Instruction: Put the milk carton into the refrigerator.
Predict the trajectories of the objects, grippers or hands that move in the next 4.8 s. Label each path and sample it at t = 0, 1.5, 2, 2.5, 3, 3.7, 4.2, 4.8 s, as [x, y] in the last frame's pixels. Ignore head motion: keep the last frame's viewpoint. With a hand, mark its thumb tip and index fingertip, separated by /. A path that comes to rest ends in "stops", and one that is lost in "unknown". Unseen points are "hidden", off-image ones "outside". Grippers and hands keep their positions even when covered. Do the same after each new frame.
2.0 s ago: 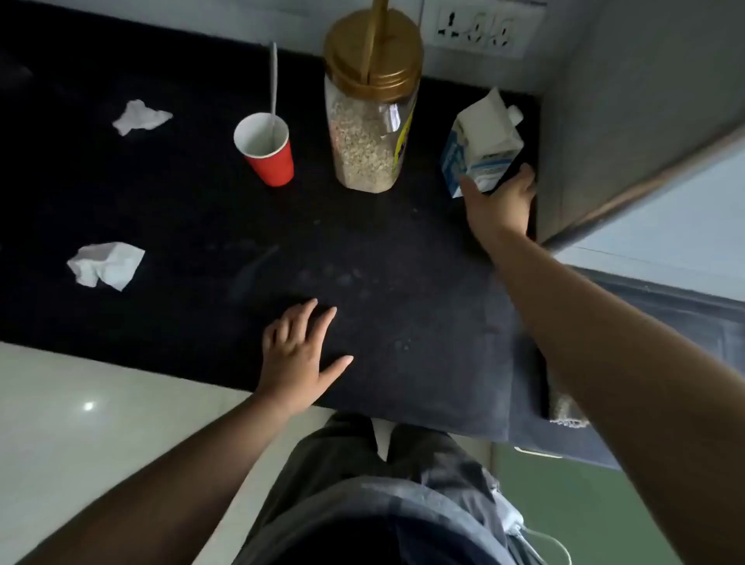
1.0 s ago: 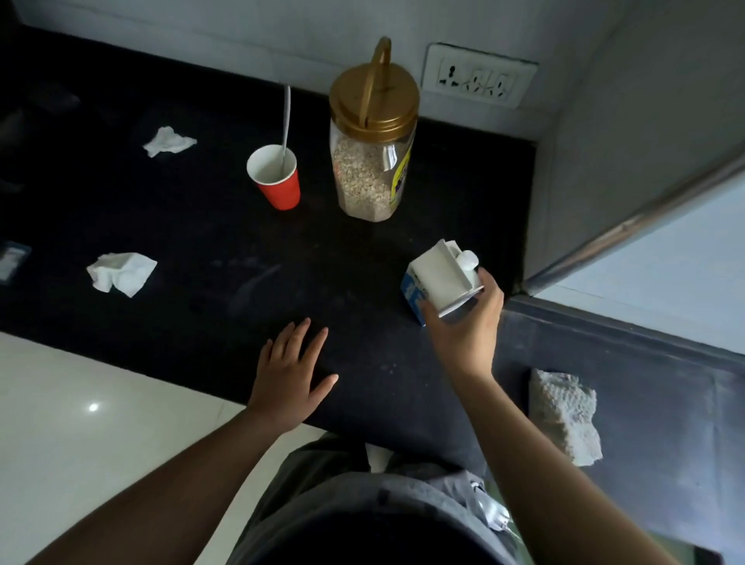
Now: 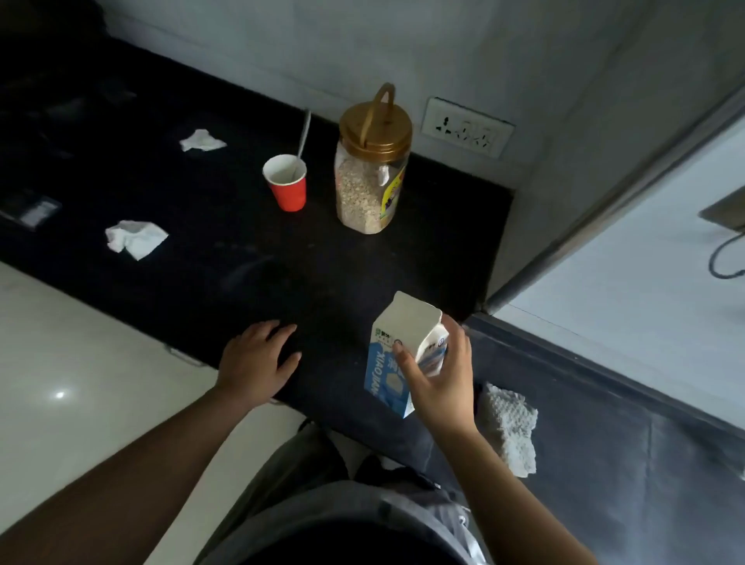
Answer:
blue and white milk carton: [404, 353] outside outside hidden hidden hidden hidden hidden
left hand: [299, 352]/[291, 323] outside outside unknown
right hand: [398, 348]/[431, 315] outside outside unknown

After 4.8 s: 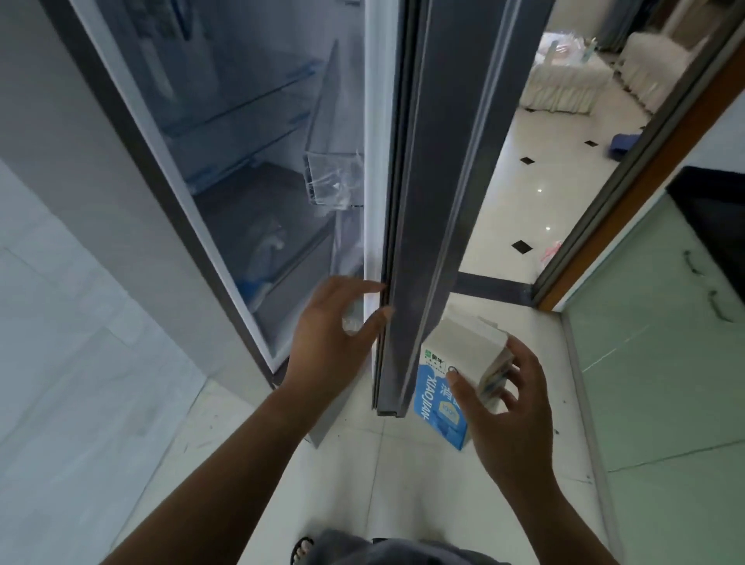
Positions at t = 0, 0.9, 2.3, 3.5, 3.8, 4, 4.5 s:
blue and white milk carton: [461, 375] [667, 275] [436, 144] [235, 33] [239, 34] [230, 32] [229, 35]
gray upper refrigerator door: [425, 181] [542, 87] [530, 38] stops
left hand: [388, 308]/[378, 284] [628, 150]/[624, 118] [377, 74]/[365, 65] [197, 95]/[184, 115] [198, 104]/[182, 115] stops
right hand: [446, 378]/[490, 343] [672, 274]/[716, 248] [435, 135]/[450, 110] [228, 12]/outside [240, 46]/outside [229, 44]/outside [255, 72]/[260, 69]

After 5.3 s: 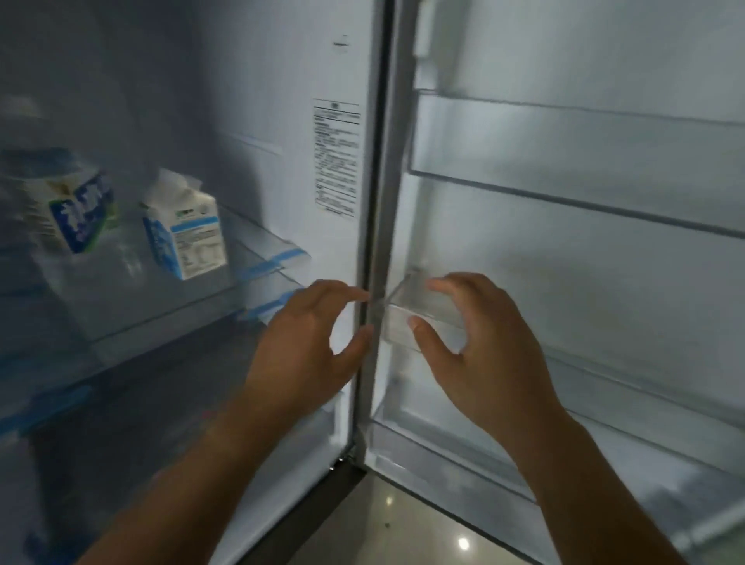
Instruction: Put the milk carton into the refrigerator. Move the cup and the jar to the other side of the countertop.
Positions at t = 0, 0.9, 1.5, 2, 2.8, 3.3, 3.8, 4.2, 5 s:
gray upper refrigerator door: [565, 268] [733, 358] outside outside hidden hidden outside outside outside
left hand: [369, 326]/[367, 299] [524, 431]/[509, 357] outside/[649, 554] outside unknown
right hand: [408, 319]/[422, 284] [681, 510]/[681, 441] outside unknown

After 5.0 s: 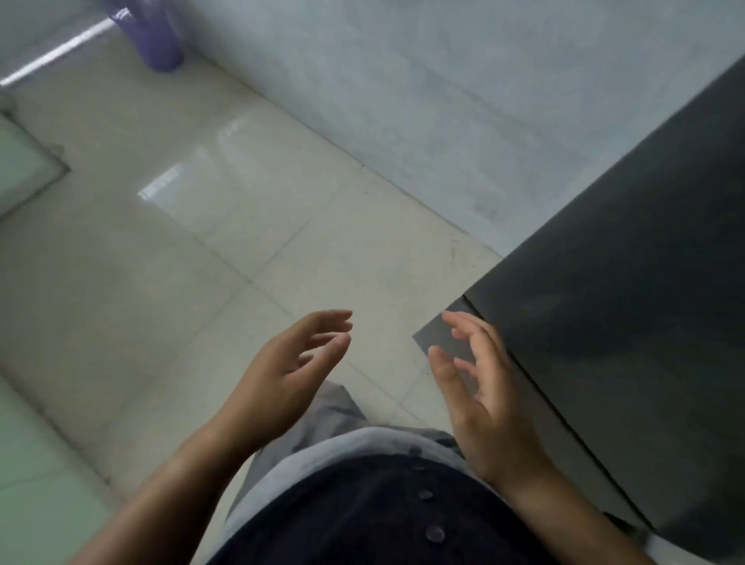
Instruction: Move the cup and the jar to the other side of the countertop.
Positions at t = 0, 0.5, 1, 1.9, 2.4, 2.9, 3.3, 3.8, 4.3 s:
left hand: [350, 337]/[358, 314] [53, 315]/[80, 297] outside outside outside outside outside outside outside
right hand: [439, 352]/[437, 311] [134, 274]/[139, 256] outside outside outside outside unknown

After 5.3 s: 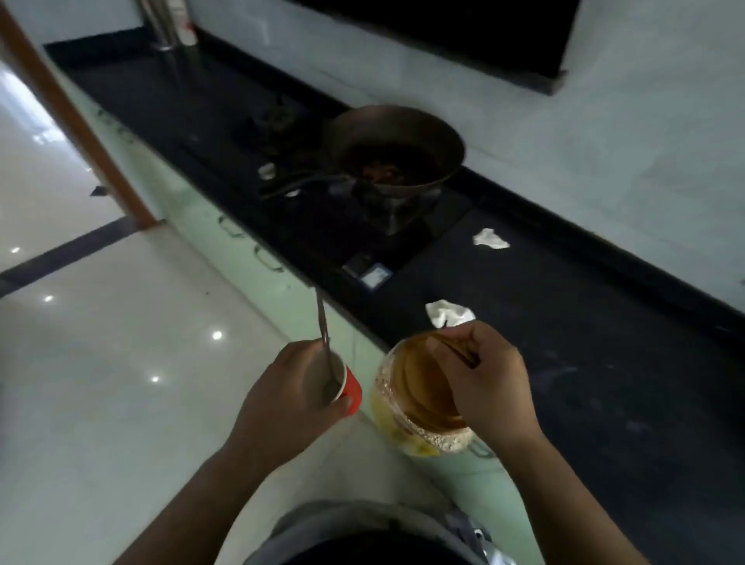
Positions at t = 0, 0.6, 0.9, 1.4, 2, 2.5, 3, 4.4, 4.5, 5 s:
red paper cup: [340, 383] [110, 430] [77, 344] [35, 233] outside [20, 62] [78, 16] [202, 34] stops
oat jar with gold lid: [421, 394] [237, 399] [197, 339] [136, 233] [70, 140] [85, 83] [128, 43] [183, 29] stops
metal spoon: [325, 330] [54, 387] [32, 298] outside outside outside outside [204, 11] [205, 14] [199, 8]
left hand: [367, 400]/[351, 372] [112, 433]/[72, 391] [78, 332]/[44, 302] [30, 214]/[0, 193] outside [13, 44]/[6, 28] [72, 6]/outside [191, 28]/[200, 20] [193, 31]/[202, 21] [178, 25]/[186, 7]
right hand: [433, 340]/[433, 340] [165, 341]/[171, 339] [119, 271]/[129, 271] [58, 166]/[64, 166] [3, 63]/[5, 62] [37, 4]/[39, 6] outside outside outside outside

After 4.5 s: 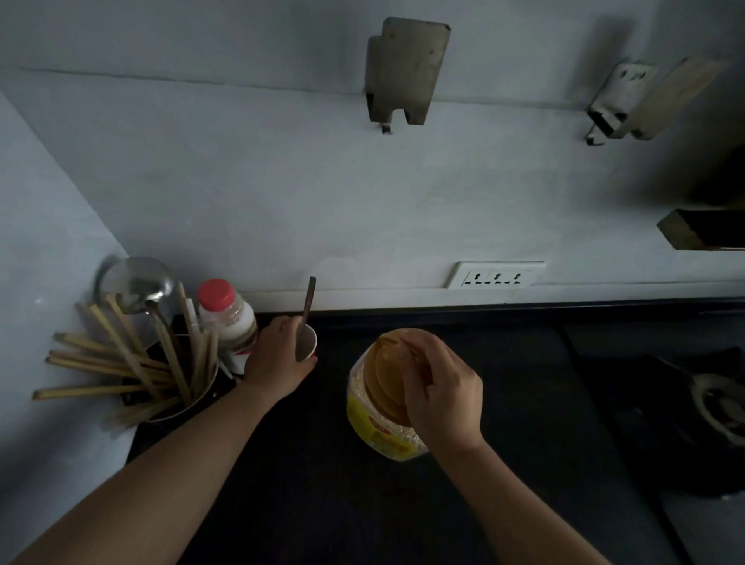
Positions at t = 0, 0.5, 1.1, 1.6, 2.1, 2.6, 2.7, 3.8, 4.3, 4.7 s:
oat jar with gold lid: [389, 396] [389, 394] [365, 334] [379, 329] stops
metal spoon: [307, 305] [306, 307] [306, 307] [306, 307] [306, 307] [306, 297] [300, 298] [145, 351] hidden hidden
left hand: [316, 361]/[302, 322] [313, 384]/[294, 332] [307, 444]/[300, 413] [297, 406]/[290, 373] [319, 318]/[310, 297] [314, 299]/[309, 299] [311, 298]/[308, 297] [169, 354]/[170, 343] [179, 371]/[168, 350] [237, 485]/[234, 450]
right hand: [403, 347]/[397, 332] [403, 341]/[396, 327] [374, 274]/[370, 267] [388, 328]/[425, 291] [369, 466]/[382, 430] [371, 476]/[382, 442] [372, 471]/[382, 437] [297, 511]/[307, 459] [303, 504]/[311, 451] outside/[363, 517]

